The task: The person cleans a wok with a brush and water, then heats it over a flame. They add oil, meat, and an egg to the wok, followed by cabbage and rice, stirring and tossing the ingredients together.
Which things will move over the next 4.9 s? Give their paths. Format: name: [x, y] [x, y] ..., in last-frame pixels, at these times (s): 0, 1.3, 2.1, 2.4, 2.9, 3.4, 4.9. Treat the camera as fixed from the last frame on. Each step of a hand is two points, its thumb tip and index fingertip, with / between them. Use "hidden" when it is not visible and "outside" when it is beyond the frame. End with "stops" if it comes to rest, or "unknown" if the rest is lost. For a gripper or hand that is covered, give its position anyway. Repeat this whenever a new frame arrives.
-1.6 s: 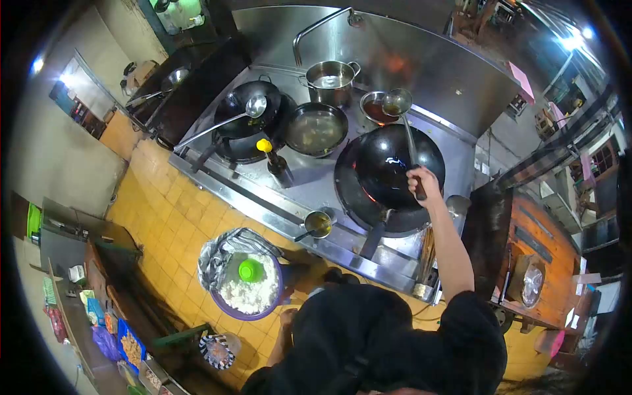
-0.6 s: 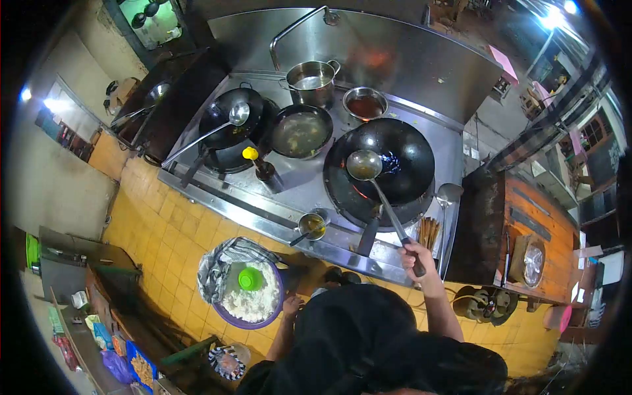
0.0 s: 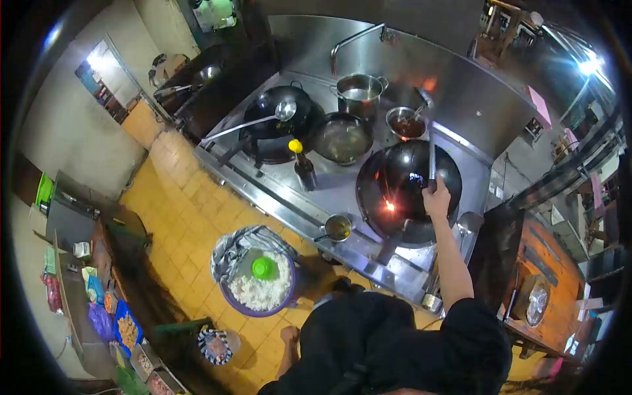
metal spoon: hidden hidden outside outside outside outside [245, 377]
left hand: [296, 324]/[296, 327] outside outside outside outside outside outside
right hand: [427, 188]/[437, 169] [315, 297]/[313, 278] outside outside outside outside [257, 382]/[257, 379]

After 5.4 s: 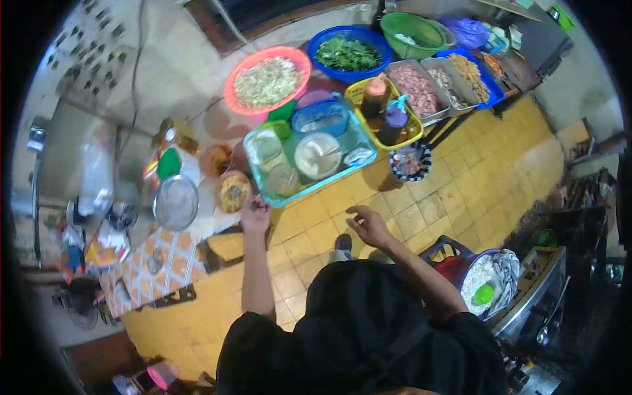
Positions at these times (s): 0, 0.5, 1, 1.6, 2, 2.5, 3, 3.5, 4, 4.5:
handful of chopped meat: hidden hidden [414, 92] [436, 93] [515, 239] outside outside stops
left hand: [246, 195]/[254, 199] [248, 235]/[264, 233] [328, 235]/[332, 241] [323, 213]/[325, 216] [334, 231]/[333, 233] [414, 255]/[411, 254] [439, 299]/[435, 298] [448, 311]/[443, 310] [442, 329]/[438, 327] [429, 336]/[429, 333]
right hand: [353, 217]/[352, 208] [416, 93]/[413, 76] [416, 87]/[412, 82] [445, 81]/[444, 79] [527, 245]/[533, 241] outside outside outside outside outside

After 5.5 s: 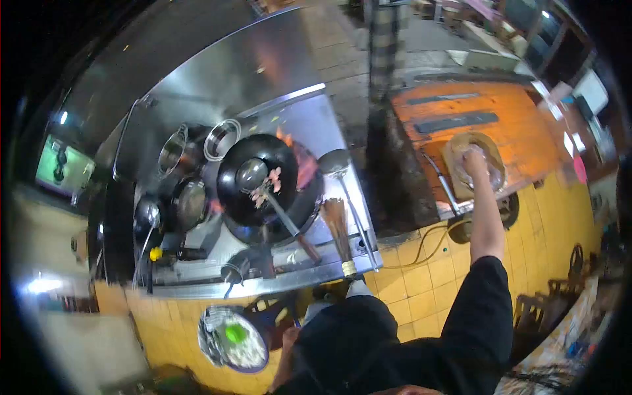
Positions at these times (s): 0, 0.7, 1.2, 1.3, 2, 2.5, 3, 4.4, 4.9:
steel ladle with wooden grip: [278, 208] [278, 208] [278, 208] [278, 208] [278, 208] [278, 208] [278, 208] hidden [248, 227]
egg: hidden hidden [490, 155] [450, 170] [316, 248] [254, 203] [252, 178] [258, 196] [258, 196]
left hand: [300, 328]/[299, 328] [301, 329]/[299, 327] [290, 324]/[290, 325] [287, 328]/[288, 329] [280, 346]/[282, 345] [286, 361]/[288, 360] [297, 356]/[301, 354] [321, 368]/[324, 366] [282, 359]/[284, 358]
right hand: [465, 155]/[464, 153] [481, 161]/[481, 159] [476, 153]/[477, 149] [432, 185]/[427, 179] [299, 269]/[297, 261] [230, 227]/[234, 220] [237, 191]/[240, 186] [240, 257]/[236, 242] [280, 266]/[277, 260]

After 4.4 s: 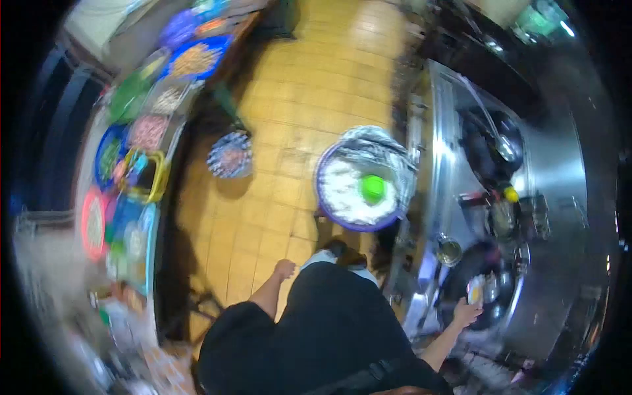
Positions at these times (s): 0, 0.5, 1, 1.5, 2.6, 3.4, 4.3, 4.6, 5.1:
steel ladle with wooden grip: hidden [482, 320] [482, 329] [469, 322] [511, 304] [504, 310] [476, 317] hidden hidden
left hand: [295, 265]/[296, 267] [326, 235]/[325, 235] [358, 242]/[356, 241] [340, 244]/[337, 247] [357, 249]/[354, 248] [338, 257]/[335, 256] [312, 271]/[311, 269] [242, 291]/[244, 290] [214, 324]/[214, 322]
right hand: [469, 298]/[480, 302] [459, 356]/[461, 352] [456, 348]/[466, 351] [447, 351]/[452, 350] [493, 329]/[502, 329] [486, 337]/[494, 337] [459, 346]/[459, 343] [451, 333]/[454, 334] [155, 216]/[142, 201]

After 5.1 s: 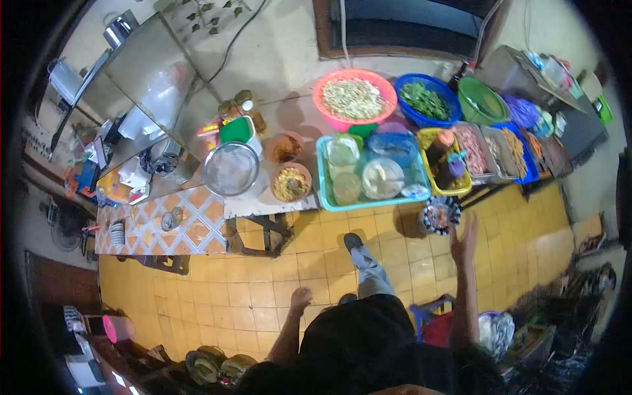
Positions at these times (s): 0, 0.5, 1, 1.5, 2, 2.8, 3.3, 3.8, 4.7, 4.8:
handful of shredded cabbage: hidden [349, 93] [344, 100] [369, 91] [277, 374] outside stops
left hand: [308, 289]/[309, 288] [317, 295]/[317, 292] [328, 286]/[329, 286] [377, 331]/[378, 329] [452, 343]/[449, 342] [422, 342]/[422, 339] [449, 351]/[446, 351] [473, 348]/[475, 345] [468, 358]/[483, 355] [469, 355]/[484, 352]
right hand: [454, 225]/[468, 209] [338, 97]/[344, 79] [338, 104]/[336, 90] [357, 91]/[353, 81] [282, 388]/[282, 394] outside outside outside outside outside

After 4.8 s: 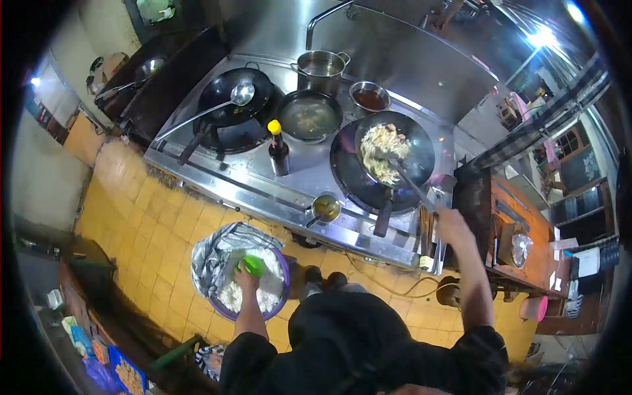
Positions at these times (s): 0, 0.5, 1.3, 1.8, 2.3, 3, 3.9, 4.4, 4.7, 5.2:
steel ladle with wooden grip: [410, 184] [419, 184] [400, 185] [361, 187] stops
small green plastic bowl: [252, 266] [254, 268] [259, 287] [278, 281] [242, 292] [233, 293] [229, 269] [244, 282] [245, 274] [254, 261]
left hand: [258, 271]/[239, 257] [261, 275]/[240, 259] [254, 294]/[244, 291] [273, 299]/[272, 292] [263, 307]/[262, 323] [263, 300]/[265, 323] [274, 296]/[275, 302] [262, 303]/[270, 299] [280, 298]/[284, 299] [240, 271]/[230, 270]
right hand: [440, 215]/[438, 205] [443, 215]/[444, 207] [411, 221]/[410, 212] [262, 283]/[248, 286] [244, 286]/[231, 295] [234, 288]/[222, 292] [234, 271]/[219, 265] [248, 279]/[235, 283] [250, 271]/[235, 274] [260, 263]/[252, 258]

